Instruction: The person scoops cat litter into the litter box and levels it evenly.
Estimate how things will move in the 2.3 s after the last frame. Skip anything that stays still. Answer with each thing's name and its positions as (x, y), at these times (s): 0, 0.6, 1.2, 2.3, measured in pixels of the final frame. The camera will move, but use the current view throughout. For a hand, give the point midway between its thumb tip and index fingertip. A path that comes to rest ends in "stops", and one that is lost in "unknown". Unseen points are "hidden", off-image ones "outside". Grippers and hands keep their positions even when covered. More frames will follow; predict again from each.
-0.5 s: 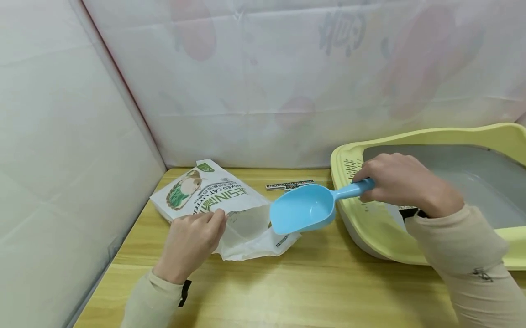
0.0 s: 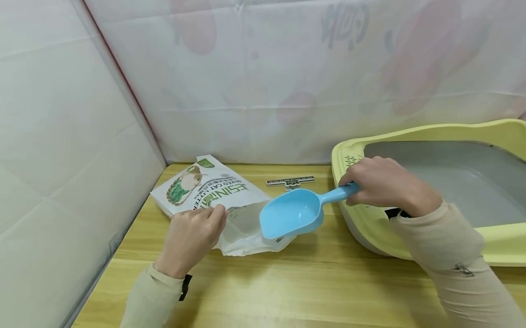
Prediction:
blue plastic scoop: (298, 211) (287, 214) (276, 221) (269, 219)
right hand: (357, 201) (343, 208) (331, 214) (316, 216)

